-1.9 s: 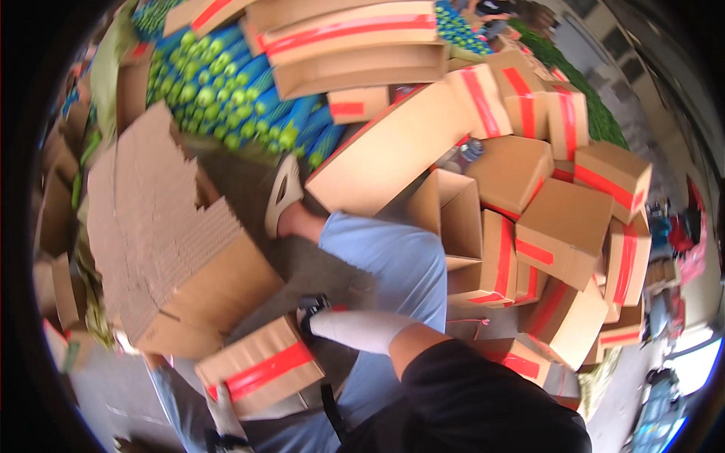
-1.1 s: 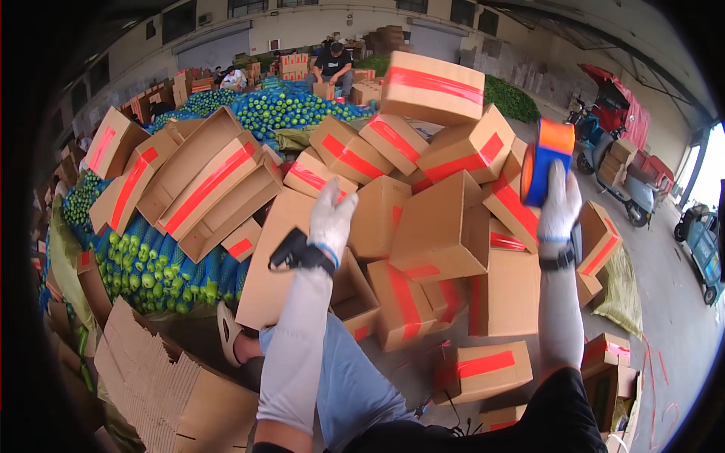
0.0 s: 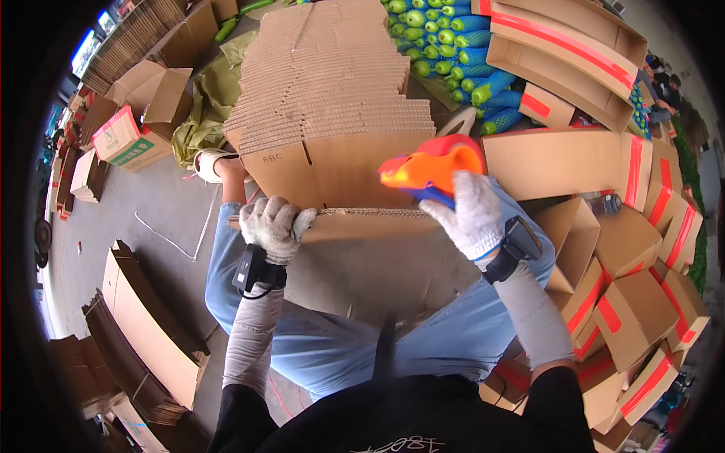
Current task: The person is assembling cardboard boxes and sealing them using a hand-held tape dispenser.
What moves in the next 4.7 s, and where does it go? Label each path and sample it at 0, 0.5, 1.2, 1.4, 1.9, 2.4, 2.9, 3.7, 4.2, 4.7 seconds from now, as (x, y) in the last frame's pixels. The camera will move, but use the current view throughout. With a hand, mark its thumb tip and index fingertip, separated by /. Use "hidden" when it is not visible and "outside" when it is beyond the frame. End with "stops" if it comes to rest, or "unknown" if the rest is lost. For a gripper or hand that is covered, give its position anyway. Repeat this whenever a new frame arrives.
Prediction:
blue and orange tape dispenser: (436, 172) (402, 270) (395, 297) (410, 275) (473, 218) (447, 209) (434, 248) (400, 222) (369, 223) (354, 224)
brown cardboard box: (346, 221) (323, 287) (313, 310) (324, 307) (371, 224) (368, 225) (363, 225) (337, 235) (337, 235) (374, 231)
left hand: (314, 212)/(297, 216) (295, 263)/(233, 260) (288, 311)/(244, 288) (276, 317)/(250, 278) (304, 239)/(293, 200) (362, 270)/(336, 257) (369, 220)/(345, 175) (382, 249)/(352, 211) (279, 226)/(291, 217) (323, 224)/(304, 227)
right hand: (426, 205)/(454, 180) (406, 298)/(419, 268) (398, 331)/(409, 300) (404, 300)/(426, 276) (488, 223)/(479, 195) (468, 215)/(453, 193) (448, 260)/(444, 247) (403, 222)/(406, 214) (375, 223)/(382, 216) (356, 223)/(370, 219)

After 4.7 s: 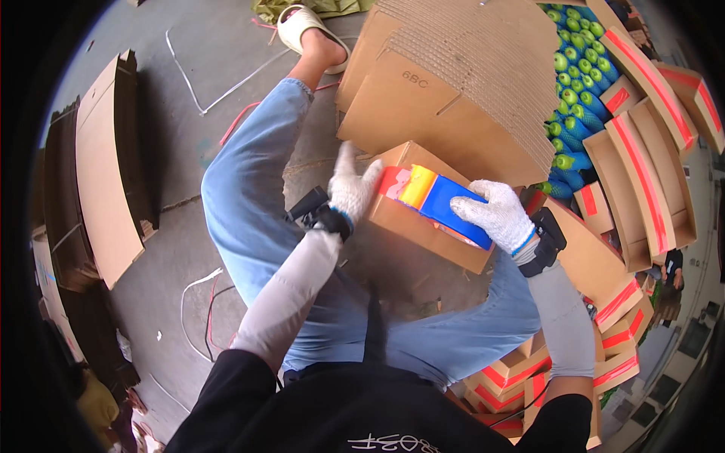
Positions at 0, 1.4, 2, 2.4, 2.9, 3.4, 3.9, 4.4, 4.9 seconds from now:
blue and orange tape dispenser: (442, 202) (485, 247) (564, 333) (588, 435) (554, 315) (514, 284) (517, 231) (480, 244) (468, 237)
brown cardboard box: (428, 210) (400, 209) (497, 222) (573, 265) stops
brown cardboard box: hidden hidden hidden hidden (428, 139) (432, 171) (455, 216) (431, 205) (412, 195)
left hand: (381, 169)/(350, 155) (387, 173)/(379, 168) (471, 265)/(462, 243) (583, 323)/(595, 306) (392, 80)/(412, 50) (376, 129)/(388, 114) (399, 183)/(409, 164) (378, 157)/(307, 125) (359, 141)/(313, 122)
right hand: (451, 205)/(455, 205) (469, 221)/(468, 217) (553, 350)/(558, 345) (580, 436)/(578, 436) (549, 327)/(546, 327) (513, 298)/(510, 295) (512, 248)/(536, 245) (477, 265)/(500, 247) (460, 272)/(488, 243)

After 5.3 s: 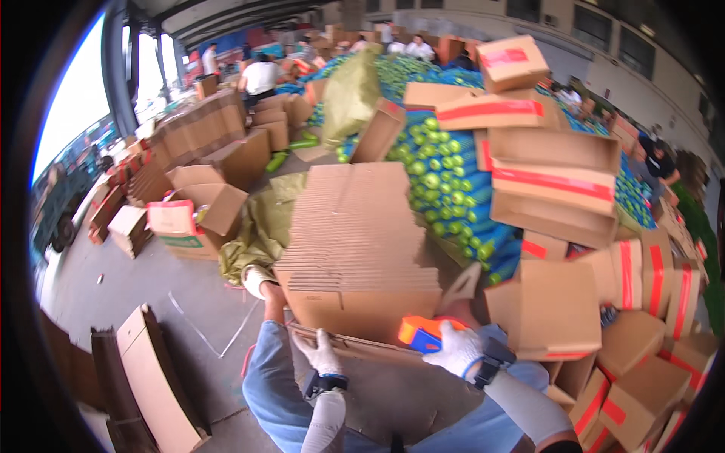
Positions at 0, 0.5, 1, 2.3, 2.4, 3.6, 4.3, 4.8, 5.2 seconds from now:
blue and orange tape dispenser: (428, 334) (428, 343) (432, 351) (449, 371) (446, 377) (406, 368) (373, 367) (371, 365) (475, 387)
brown cardboard box: (362, 345) (367, 354) (372, 368) (380, 369) (378, 367) (344, 362) (387, 376) stops
left hand: (321, 333)/(298, 331) (331, 336)/(296, 332) (327, 362)/(303, 335) (369, 360)/(367, 349) (370, 360)/(370, 343) (356, 363)/(381, 349) (330, 356)/(337, 360) (354, 353)/(337, 334) (349, 352)/(335, 339)
right hand: (429, 357)/(448, 333) (427, 370)/(445, 346) (429, 373)/(445, 351) (463, 379)/(451, 363) (465, 387)/(452, 370) (408, 378)/(413, 369) (382, 367)/(387, 366) (360, 366)/(389, 360) (470, 390)/(481, 392)

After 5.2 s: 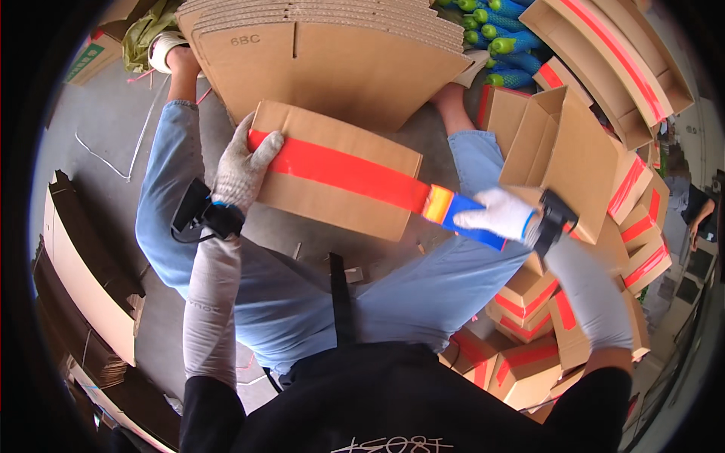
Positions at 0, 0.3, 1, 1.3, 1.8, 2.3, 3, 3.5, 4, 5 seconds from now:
blue and orange tape dispenser: (462, 215) (418, 211) (369, 197) (486, 251) (529, 312) (434, 199) (405, 178) (345, 225) (368, 209) (391, 160)
brown cardboard box: (334, 170) (325, 177) (291, 184) (425, 156) (626, 219) stops
brown cardboard box: hidden hidden hidden hidden hidden (343, 88) (330, 176) (290, 204) (287, 192) (351, 153)
left hand: (281, 135)/(260, 114) (265, 141)/(252, 123) (220, 158)/(225, 153) (175, 226)/(172, 182) (533, 136)/(555, 97) (285, 85)/(289, 34) (285, 137)/(265, 88) (261, 149)/(233, 121) (241, 133)/(231, 93) (282, 154)/(276, 116)
right hand: (459, 220)/(465, 222) (402, 209)/(413, 202) (365, 199)/(381, 208) (482, 275)/(492, 261) (539, 326)/(532, 315) (441, 227)/(436, 207) (396, 212)/(425, 183) (330, 279)/(364, 237) (348, 251)/(384, 222) (402, 180)/(396, 137)

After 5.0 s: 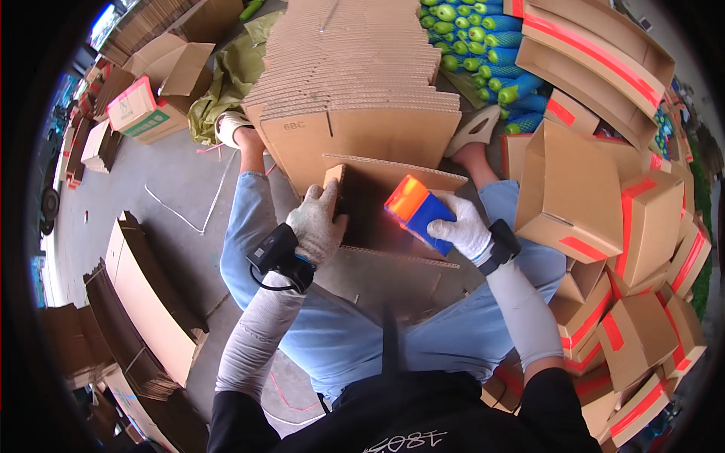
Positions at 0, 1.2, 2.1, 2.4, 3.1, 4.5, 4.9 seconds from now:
blue and orange tape dispenser: (420, 213) (449, 250) (431, 217) (427, 216) (378, 222) (472, 248) (438, 251)
brown cardboard box: (391, 212) (386, 224) (352, 223) (352, 223) (396, 231) (386, 235) (377, 232)
left hand: (338, 214)/(331, 185) (382, 213)/(365, 165) (385, 235)/(382, 198) (402, 232)/(394, 200) (325, 214)/(331, 218) (325, 214)/(321, 203) (333, 215)/(329, 203)
right hand: (428, 226)/(424, 196) (483, 258)/(451, 236) (438, 226)/(438, 211) (432, 222)/(433, 211) (387, 225)/(393, 221) (454, 244)/(468, 244) (453, 231)/(455, 233)

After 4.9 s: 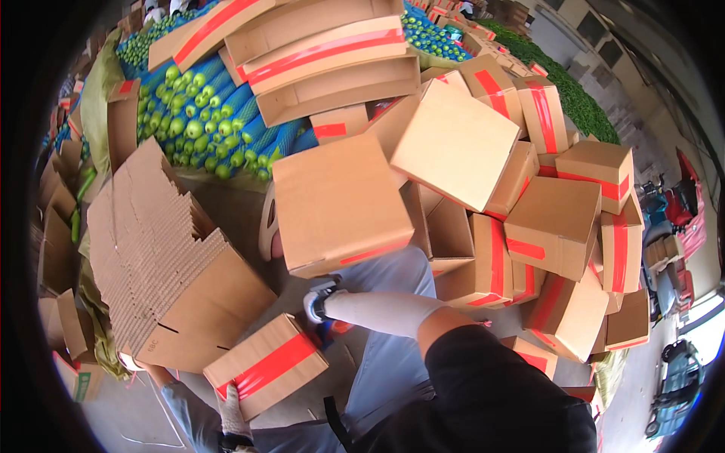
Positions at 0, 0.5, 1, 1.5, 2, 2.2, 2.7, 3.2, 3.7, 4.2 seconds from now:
blue and orange tape dispenser: (328, 328) (334, 345) (297, 328) (261, 318) (576, 264) (687, 171) (431, 303) (378, 262) (444, 303) (421, 325)
brown cardboard box: (342, 204) (342, 204) (342, 204) (342, 204) (342, 204) (342, 204) (312, 229) (297, 252) (367, 48) (483, 14)
brown cardboard box: (266, 366) (263, 376) (252, 365) (245, 372) (467, 152) (635, 76) (635, 76) hidden hidden hidden
left hand: (230, 380)/(224, 369) (218, 390)/(217, 381) (210, 396)/(208, 386) (207, 403)/(214, 393) (257, 255)/(239, 213) (524, 97)/(494, 41) (302, 207)/(288, 158) (246, 230)/(247, 237) (349, 90)/(337, 59) (219, 247)/(209, 225)
right hand: (323, 305)/(327, 304) (327, 335)/(335, 328) (298, 334)/(310, 327) (275, 338)/(280, 319) (544, 300)/(552, 239) (665, 188)/(675, 191) (426, 331)/(441, 315) (379, 287)/(395, 282) (436, 326)/(447, 308) (421, 346)/(428, 321)

